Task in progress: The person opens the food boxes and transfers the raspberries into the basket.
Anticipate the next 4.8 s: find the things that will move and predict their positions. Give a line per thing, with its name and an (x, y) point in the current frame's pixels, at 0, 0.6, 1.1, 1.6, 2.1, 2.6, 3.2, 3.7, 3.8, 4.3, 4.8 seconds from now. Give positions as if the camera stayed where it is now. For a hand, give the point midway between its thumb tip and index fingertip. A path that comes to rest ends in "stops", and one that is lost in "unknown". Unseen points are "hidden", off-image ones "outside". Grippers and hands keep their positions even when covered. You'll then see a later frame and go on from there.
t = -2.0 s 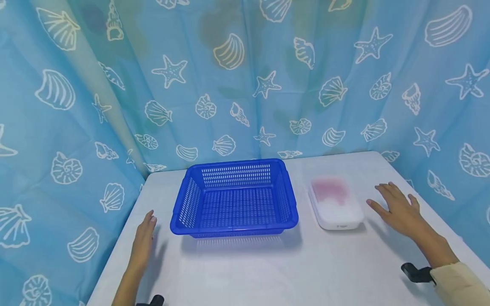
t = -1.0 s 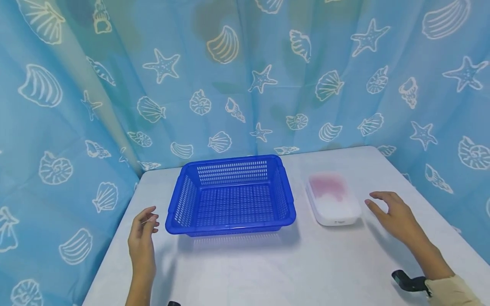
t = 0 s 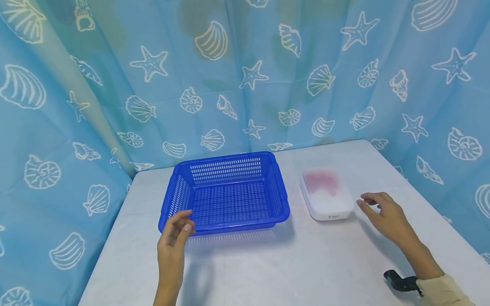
left hand: (195, 215) (212, 217) (230, 221) (248, 225) (261, 227) (276, 229) (291, 233) (296, 230) (296, 229) (302, 224) (305, 219)
right hand: (360, 198) (355, 200) (353, 203) stops

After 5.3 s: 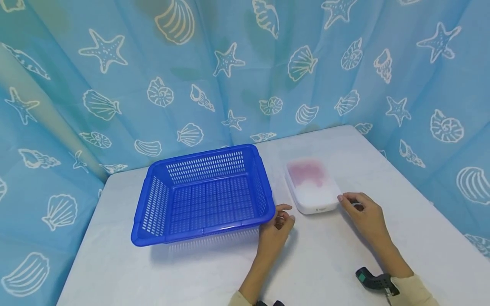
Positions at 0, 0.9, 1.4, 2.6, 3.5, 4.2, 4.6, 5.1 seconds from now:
translucent plastic food box lid: (312, 183) (312, 183) (312, 181) (313, 181) (314, 180) (312, 164) (317, 153) (337, 151)
left hand: (294, 211) (300, 204) (302, 201) stops
right hand: (341, 197) (341, 197) (341, 197) (344, 196) (343, 185) (340, 161) (344, 151) (361, 148)

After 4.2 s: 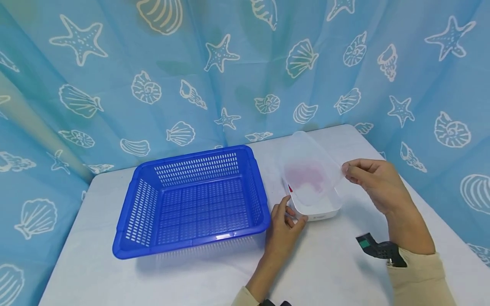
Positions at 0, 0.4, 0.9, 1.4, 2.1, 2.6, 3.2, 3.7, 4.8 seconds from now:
translucent plastic food box lid: (311, 169) (317, 158) (339, 155) (343, 166) (358, 165) (371, 166) (364, 170) (362, 168) (353, 173)
right hand: (341, 167) (345, 156) (364, 154) (376, 154) (397, 154) (405, 154) (397, 165) (384, 172) (366, 185)

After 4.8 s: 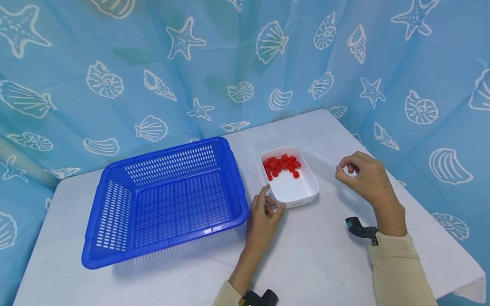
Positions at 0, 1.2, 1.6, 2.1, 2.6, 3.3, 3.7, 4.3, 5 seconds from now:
left hand: (279, 193) (279, 193) (279, 193) (280, 198) (282, 208) (279, 226) (268, 235) (259, 242) (245, 245)
right hand: (340, 168) (325, 179) (324, 178) (323, 172) (316, 171) (312, 173) (311, 172) (308, 174) (306, 175)

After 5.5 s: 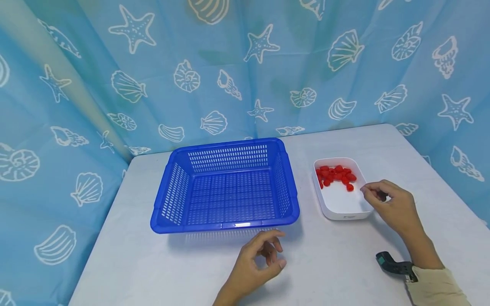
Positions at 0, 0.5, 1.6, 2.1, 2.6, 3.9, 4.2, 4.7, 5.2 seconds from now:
left hand: (285, 244) (274, 242) (245, 237) (234, 235) (224, 232) (193, 227) (186, 225) (177, 224) (168, 223)

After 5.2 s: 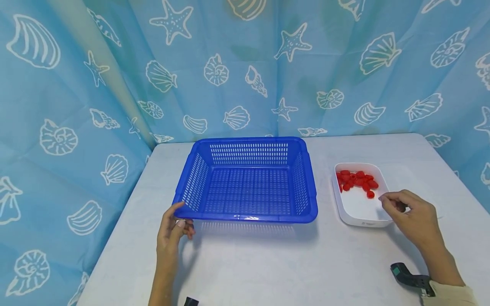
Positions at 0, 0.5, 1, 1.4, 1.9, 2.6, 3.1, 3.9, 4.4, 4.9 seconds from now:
red raspberry: (371, 195) (371, 195) (371, 195) (371, 195) (371, 195) (371, 195) (371, 195) (371, 192) (372, 185) (364, 185)
left hand: (188, 210) (178, 205) (176, 198) (178, 193) (184, 191) stops
right hand: (380, 198) (379, 198) (379, 199) (380, 199) (382, 198) (377, 197) (374, 194) (372, 194) (373, 189) (363, 189)

